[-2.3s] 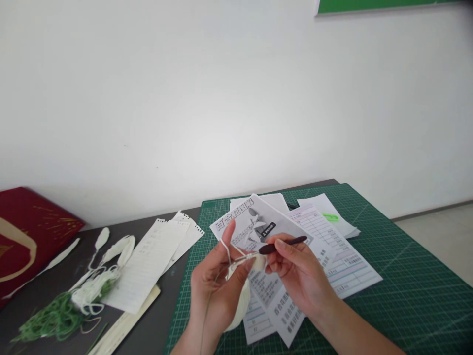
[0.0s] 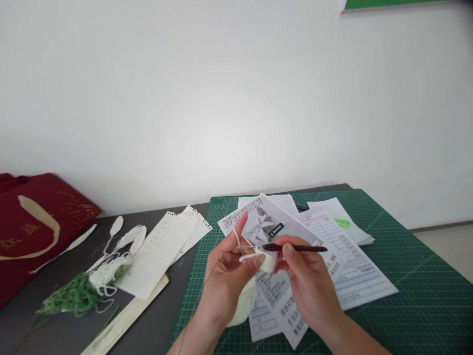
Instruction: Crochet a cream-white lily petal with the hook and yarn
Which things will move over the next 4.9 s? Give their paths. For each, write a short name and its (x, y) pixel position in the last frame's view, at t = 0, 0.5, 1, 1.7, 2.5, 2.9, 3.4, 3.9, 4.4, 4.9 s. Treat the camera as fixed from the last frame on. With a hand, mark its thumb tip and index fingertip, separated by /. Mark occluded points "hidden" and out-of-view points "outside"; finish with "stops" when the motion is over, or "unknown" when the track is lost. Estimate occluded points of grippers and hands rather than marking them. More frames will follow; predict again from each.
dark-handled crochet hook: (287, 248) (287, 249) (304, 256) (288, 229) (289, 234) (292, 237) (290, 236) (292, 235) (286, 227) (287, 229)
cream-white crocheted petal: (265, 259) (262, 258) (268, 266) (262, 233) (261, 237) (260, 238) (256, 233) (261, 234) (259, 238) (264, 239)
left hand: (266, 254)/(247, 215) (263, 248)/(242, 214) (230, 255)/(260, 229) (260, 223)/(247, 194) (257, 229)/(251, 203) (255, 231)/(252, 206) (249, 220)/(245, 202) (263, 232)/(250, 199) (263, 238)/(251, 199) (261, 234)/(250, 201)
right hand: (285, 247)/(279, 243) (268, 258)/(272, 243) (278, 259)/(283, 253) (267, 228)/(270, 224) (268, 231)/(271, 229) (269, 236)/(272, 234) (268, 232)/(270, 231) (270, 232)/(272, 231) (277, 226)/(275, 220) (279, 226)/(274, 220)

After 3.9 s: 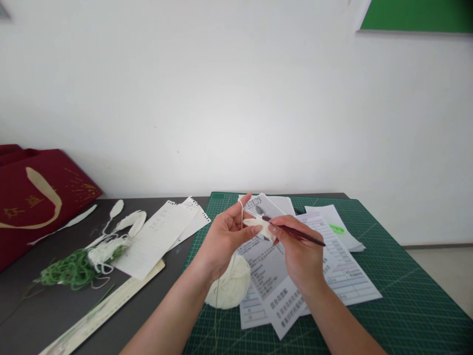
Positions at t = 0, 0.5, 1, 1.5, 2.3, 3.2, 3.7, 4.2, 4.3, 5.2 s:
dark-handled crochet hook: (290, 230) (285, 223) (286, 224) (286, 225) (283, 229) (281, 231) (281, 230) (281, 231) (281, 232) (291, 223)
cream-white crocheted petal: (261, 227) (259, 230) (264, 231) (263, 234) (260, 237) (261, 238) (259, 236) (260, 236) (260, 236) (264, 235)
right hand: (270, 226)/(272, 225) (277, 221)/(275, 216) (279, 221)/(274, 215) (279, 222)/(275, 217) (267, 232)/(271, 223) (261, 235)/(265, 227) (263, 235)/(266, 225) (263, 238)/(265, 226) (264, 235)/(266, 225) (288, 217)/(283, 217)

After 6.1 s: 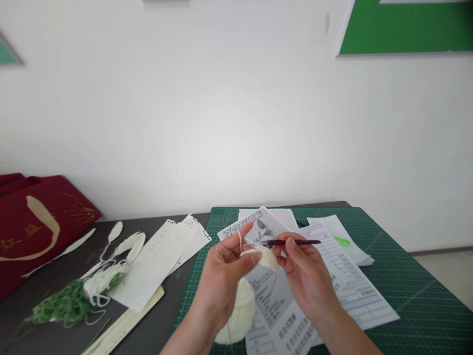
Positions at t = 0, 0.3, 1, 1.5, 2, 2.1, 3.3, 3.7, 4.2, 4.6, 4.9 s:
dark-handled crochet hook: (287, 243) (295, 244) (319, 253) (326, 289) (278, 288) (286, 290) (305, 268) (307, 281) (292, 245) (289, 245) (294, 248)
cream-white crocheted petal: (265, 256) (272, 269) (272, 274) (268, 260) (259, 249) (259, 248) (257, 244) (256, 245) (271, 261) (267, 257) (266, 257)
left hand: (264, 252)/(256, 223) (268, 262)/(261, 230) (268, 265)/(259, 232) (266, 257)/(254, 228) (252, 250)/(239, 228) (251, 250)/(236, 226) (251, 249)/(234, 223) (250, 252)/(235, 222) (267, 259)/(259, 226) (265, 254)/(254, 220) (266, 255)/(252, 222)
right hand: (288, 240)/(281, 239) (297, 237)/(290, 243) (317, 253)/(307, 256) (302, 282)/(291, 278) (278, 304)/(267, 292) (283, 294)/(273, 282) (289, 267)/(285, 257) (290, 277)/(285, 266) (294, 236)/(287, 241) (290, 239)/(282, 242) (287, 243)/(283, 240)

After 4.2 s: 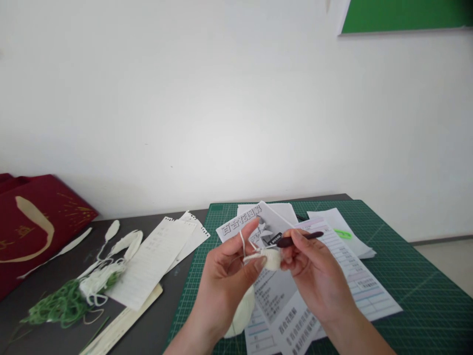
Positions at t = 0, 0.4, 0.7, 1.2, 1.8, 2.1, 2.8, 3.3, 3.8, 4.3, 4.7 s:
dark-handled crochet hook: (292, 241) (288, 241) (293, 243) (293, 242) (304, 243) (314, 248) (332, 304) (279, 286) (293, 294) (298, 290) (295, 295)
cream-white crocheted petal: (269, 258) (265, 254) (264, 254) (266, 257) (273, 273) (273, 272) (266, 258) (262, 248) (262, 245) (264, 245) (266, 246)
left hand: (265, 257)/(257, 221) (263, 252)/(251, 216) (264, 253)/(248, 218) (268, 258)/(251, 217) (270, 267)/(259, 226) (269, 266)/(257, 227) (266, 256)/(250, 225) (256, 248)/(249, 233) (254, 251)/(245, 233) (257, 251)/(238, 221) (258, 253)/(239, 221)
right hand: (294, 232)/(286, 237) (289, 235)/(281, 237) (287, 239)/(282, 236) (291, 236)/(283, 236) (304, 234)/(297, 244) (314, 241)/(306, 248) (300, 290)/(286, 279) (275, 304)/(267, 293) (282, 286)/(269, 281) (284, 279)/(266, 273) (286, 286)/(268, 279)

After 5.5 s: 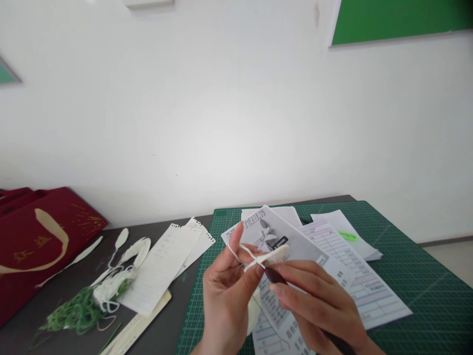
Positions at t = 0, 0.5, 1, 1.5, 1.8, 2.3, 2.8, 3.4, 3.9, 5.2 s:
dark-handled crochet hook: (296, 301) (311, 283) (290, 298) (309, 288) (298, 302) (305, 295) (305, 291) (305, 297) (301, 279) (302, 279)
cream-white crocheted petal: (273, 254) (272, 251) (270, 254) (271, 252) (271, 252) (269, 253) (266, 251) (262, 249) (261, 248) (256, 247)
left hand: (260, 260)/(241, 227) (264, 260)/(242, 226) (261, 259)/(239, 225) (261, 260)/(241, 221) (258, 257)/(237, 222) (257, 259)/(233, 220) (256, 259)/(229, 221) (251, 258)/(224, 222) (252, 256)/(225, 221) (248, 253)/(224, 220)
right hand: (292, 296)/(273, 293) (295, 282)/(280, 278) (291, 301)/(270, 291) (294, 284)/(279, 282) (290, 293)/(270, 288) (291, 290)/(275, 288) (289, 287)/(276, 286) (289, 289)/(277, 287) (292, 281)/(284, 274) (295, 282)/(287, 273)

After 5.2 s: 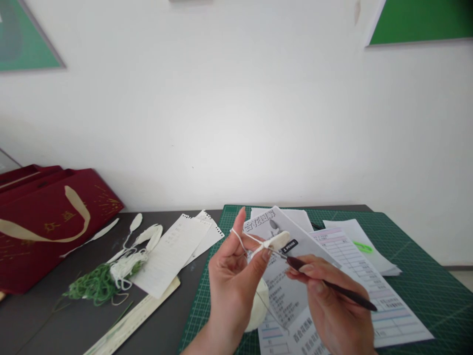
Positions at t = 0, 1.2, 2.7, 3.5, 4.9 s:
dark-handled crochet hook: (323, 280) (322, 303) (335, 302) (350, 257) (314, 250)
cream-white crocheted petal: (276, 242) (285, 247) (285, 245) (292, 267) (282, 252)
left hand: (267, 247)/(243, 212) (276, 254)/(257, 220) (278, 251)/(273, 228) (290, 270)/(289, 237) (281, 252)/(271, 223)
right hand: (314, 283)/(307, 272) (306, 292)/(298, 289) (310, 289)/(299, 276) (341, 254)/(329, 253) (312, 242)/(303, 245)

